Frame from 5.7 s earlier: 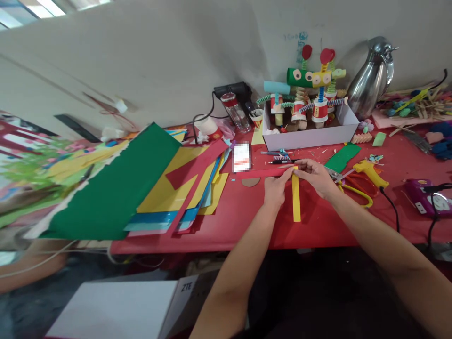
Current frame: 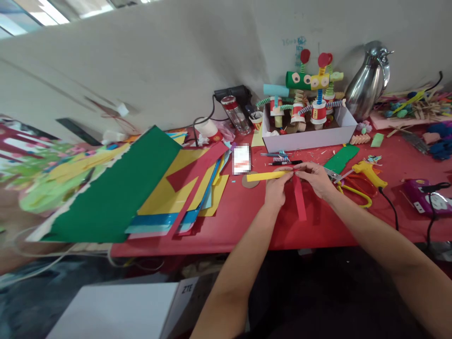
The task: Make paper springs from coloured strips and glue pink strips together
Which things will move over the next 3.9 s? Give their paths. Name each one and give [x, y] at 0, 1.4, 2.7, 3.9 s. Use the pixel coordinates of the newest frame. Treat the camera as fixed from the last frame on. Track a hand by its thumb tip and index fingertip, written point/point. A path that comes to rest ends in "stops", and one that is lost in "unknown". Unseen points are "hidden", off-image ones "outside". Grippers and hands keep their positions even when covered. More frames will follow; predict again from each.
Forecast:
red and yellow paper strip spring: [294, 173] [299, 163] [295, 168] [295, 174]
left hand: [294, 172]/[290, 171] [304, 180]/[299, 166] [294, 170]/[291, 169] [289, 171]/[289, 171]
right hand: [294, 173]/[294, 169] [301, 163]/[302, 166] [294, 172]/[296, 170] [294, 172]/[297, 172]

